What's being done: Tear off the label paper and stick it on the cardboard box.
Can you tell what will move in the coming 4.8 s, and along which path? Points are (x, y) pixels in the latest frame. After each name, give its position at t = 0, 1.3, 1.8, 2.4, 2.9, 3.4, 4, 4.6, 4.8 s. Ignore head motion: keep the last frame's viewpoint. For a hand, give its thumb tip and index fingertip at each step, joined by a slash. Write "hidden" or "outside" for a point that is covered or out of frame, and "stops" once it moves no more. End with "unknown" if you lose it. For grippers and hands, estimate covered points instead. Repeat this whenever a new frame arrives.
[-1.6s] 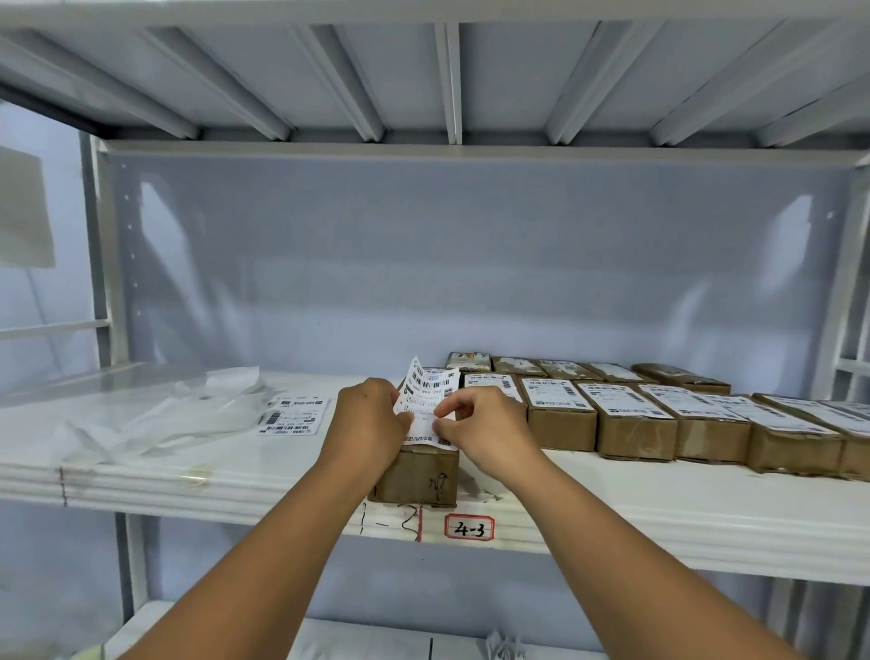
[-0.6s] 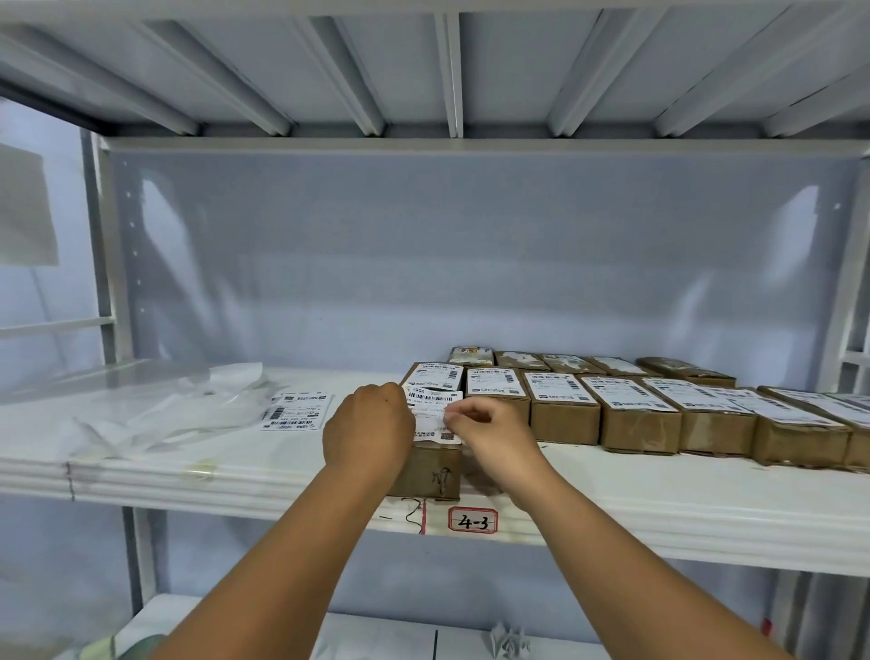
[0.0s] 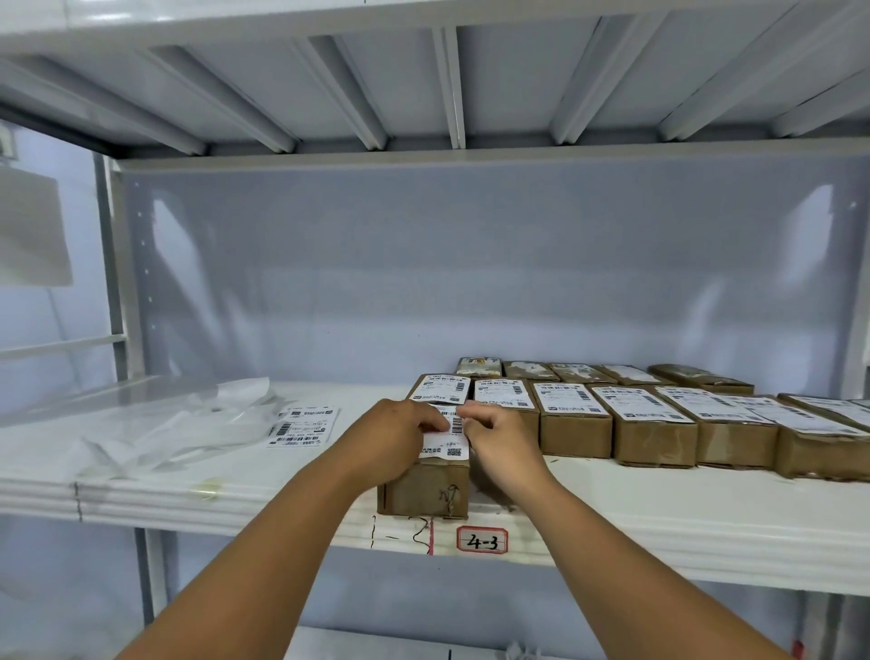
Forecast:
cardboard box with yellow picture sticker: (478, 367) (478, 367) (478, 367) (478, 367) hidden hidden hidden (457, 347) (455, 334)
left hand: (411, 426)/(447, 423) (471, 487)/(481, 430) (454, 471)/(448, 436) (395, 369)/(410, 376) (413, 380)/(425, 387) (424, 389)/(428, 385) (427, 390)/(430, 386) (424, 386)/(426, 383) (415, 369)/(423, 376)
right hand: (467, 419)/(452, 404) (460, 411)/(445, 410) (456, 410)/(454, 405) (464, 382)/(455, 383) (461, 366)/(467, 369) (437, 369)/(457, 370) (443, 372)/(468, 365) (450, 322)/(475, 331) (453, 306)/(473, 315)

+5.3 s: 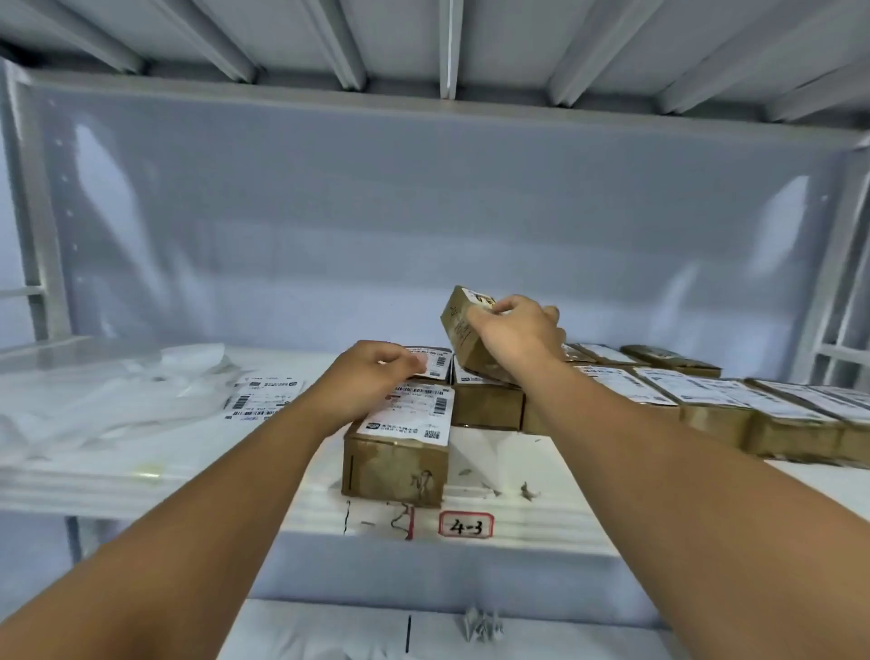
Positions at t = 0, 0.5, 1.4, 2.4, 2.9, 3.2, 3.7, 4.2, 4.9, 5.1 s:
cardboard box with yellow picture sticker: (478, 333) (510, 388) (516, 466) (502, 450) stops
white printed shipping label: (262, 397) (262, 397) (262, 397) (262, 397) (249, 391) (241, 386) (278, 356) (271, 387) stops
left hand: (427, 349)/(431, 371) (469, 442)/(448, 399) (469, 448)/(446, 402) (382, 343)/(385, 350) unknown
right hand: (475, 308)/(490, 308) (489, 360)/(514, 343) (507, 415)/(511, 405) (431, 349)/(426, 352) (216, 416)/(208, 399) (249, 383)/(248, 370) (246, 374)/(243, 407) (279, 394)/(264, 392) (272, 400)/(267, 388) (270, 398)/(264, 387)

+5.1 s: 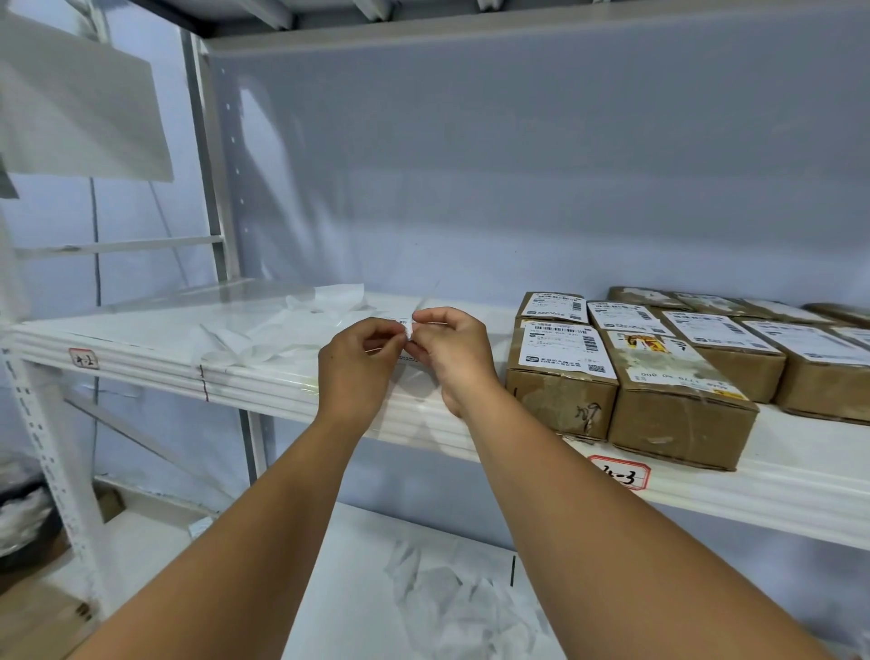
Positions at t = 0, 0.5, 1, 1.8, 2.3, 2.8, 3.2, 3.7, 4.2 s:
white printed shipping label: (411, 327) (409, 328) (423, 323) (390, 314) (394, 311) (367, 319) (316, 284) (259, 253) (247, 297)
translucent label backing paper: hidden hidden hidden (413, 289) (423, 280) (452, 312) (428, 299) (400, 303) (316, 331)
left hand: (399, 333)/(406, 329) (396, 332)/(406, 330) (394, 329)/(410, 333) (338, 315)/(355, 316) (340, 317)/(362, 318) (316, 329)/(320, 307) (280, 294)/(288, 274) (227, 285)/(236, 264) (219, 294)/(225, 282)
right hand: (415, 330)/(412, 319) (408, 336)/(408, 322) (400, 336)/(411, 328) (393, 300)/(407, 325) (420, 326)/(430, 304) (480, 327)/(491, 304) (478, 327)/(471, 309) (438, 289)/(431, 291) (337, 328)/(326, 312)

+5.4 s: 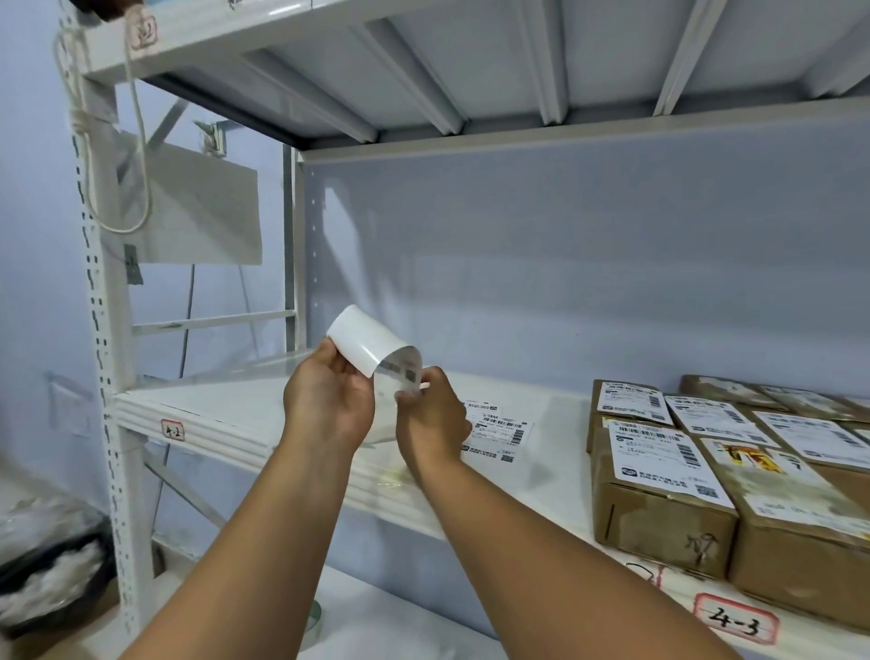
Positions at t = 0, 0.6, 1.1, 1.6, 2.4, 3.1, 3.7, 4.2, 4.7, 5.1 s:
white printed shipping label: (374, 343) (380, 317) (410, 351) (589, 315) (784, 452) (797, 477) (798, 478) (788, 479) (774, 479) (781, 482)
left hand: (342, 337)/(353, 322) (340, 322)/(349, 307) (336, 322)/(348, 312) (537, 331)/(518, 306) (842, 553)/(753, 387) (838, 551)/(754, 434) (835, 553)/(752, 445) (831, 553)/(759, 471) (826, 551)/(757, 481) (830, 553)/(754, 482)
right hand: (411, 391)/(411, 380) (418, 370)/(475, 343) (438, 331)/(438, 340) (623, 327)/(611, 316) (816, 451)/(796, 446) (827, 469)/(804, 469) (805, 454)/(789, 447) (798, 468)/(776, 449) (781, 472)/(775, 455) (773, 473)/(799, 482)

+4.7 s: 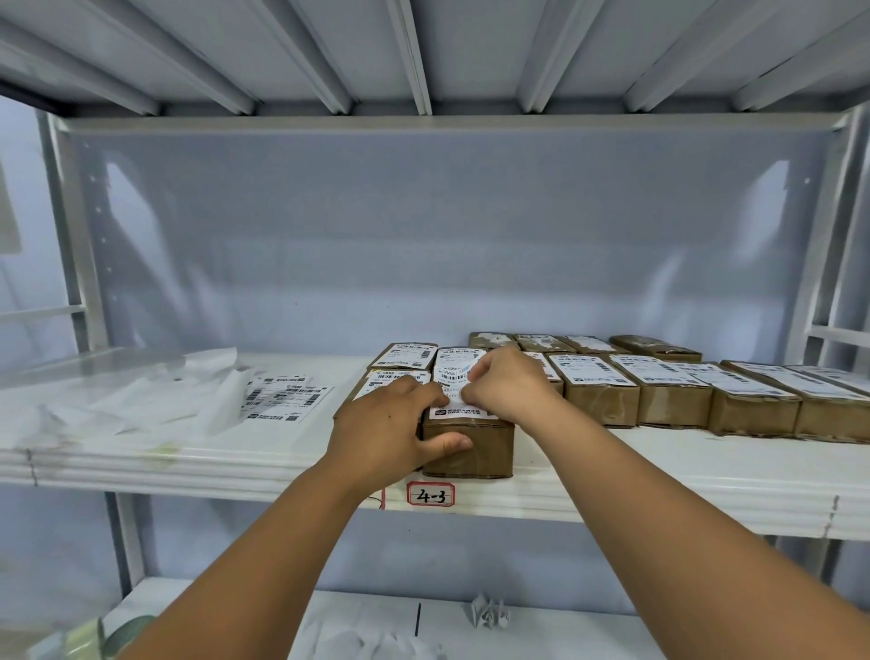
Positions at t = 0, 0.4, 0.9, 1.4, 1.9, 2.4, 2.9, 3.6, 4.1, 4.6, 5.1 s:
cardboard box with torn white sticker: (493, 340) (493, 340) (493, 340) (493, 340) (493, 340) (493, 340) (493, 340) (476, 339) (471, 302) (526, 305) (540, 372)
left hand: (470, 431)/(450, 396) (470, 432)/(448, 397) (469, 434)/(449, 395) (473, 430)/(452, 394) (474, 428)/(447, 393) (478, 379)/(453, 365) (430, 374)/(442, 375) (431, 372)/(439, 379) (431, 368)/(444, 372) (445, 345)/(448, 348) (483, 430)/(478, 385)
right hand: (469, 387)/(474, 377) (463, 389)/(489, 394) (477, 360)/(449, 360) (457, 378)/(427, 377) (468, 405)/(460, 390) (499, 360)/(493, 368) (484, 346)/(491, 346) (465, 340)/(489, 333) (467, 296)/(489, 288) (527, 282)/(540, 283) (537, 346)/(549, 347)

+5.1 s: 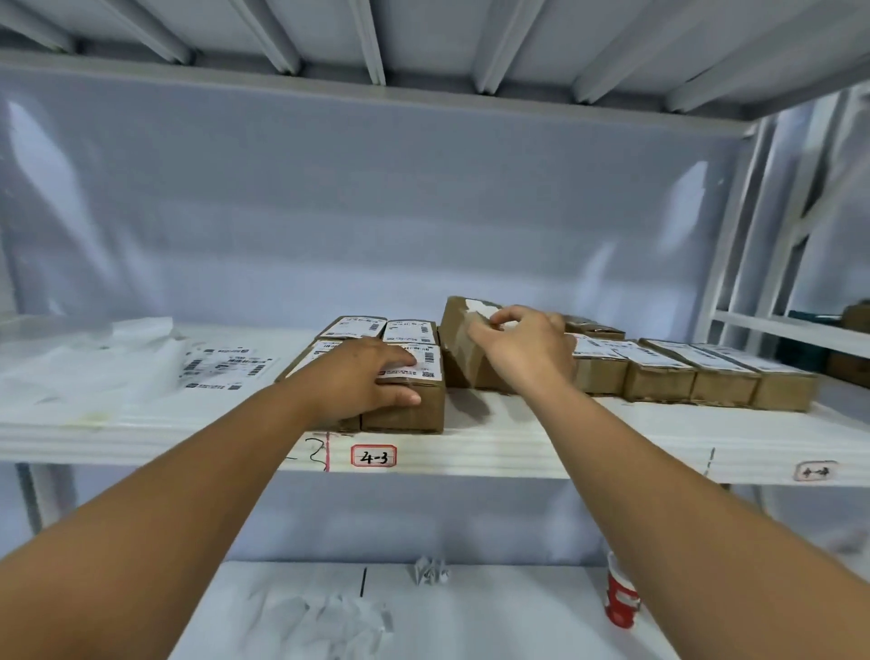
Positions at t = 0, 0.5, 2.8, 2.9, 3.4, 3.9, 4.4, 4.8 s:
cardboard box with torn white sticker: (478, 343) (500, 407) (471, 390) stops
white printed shipping label: (222, 367) (222, 367) (214, 353) (208, 358) (248, 317) (239, 319) stops
right hand: (477, 319)/(488, 320) (470, 370)/(489, 367) (201, 340)/(210, 340) (217, 330)/(239, 335) (251, 338)/(243, 329) (248, 340)/(236, 331) stops

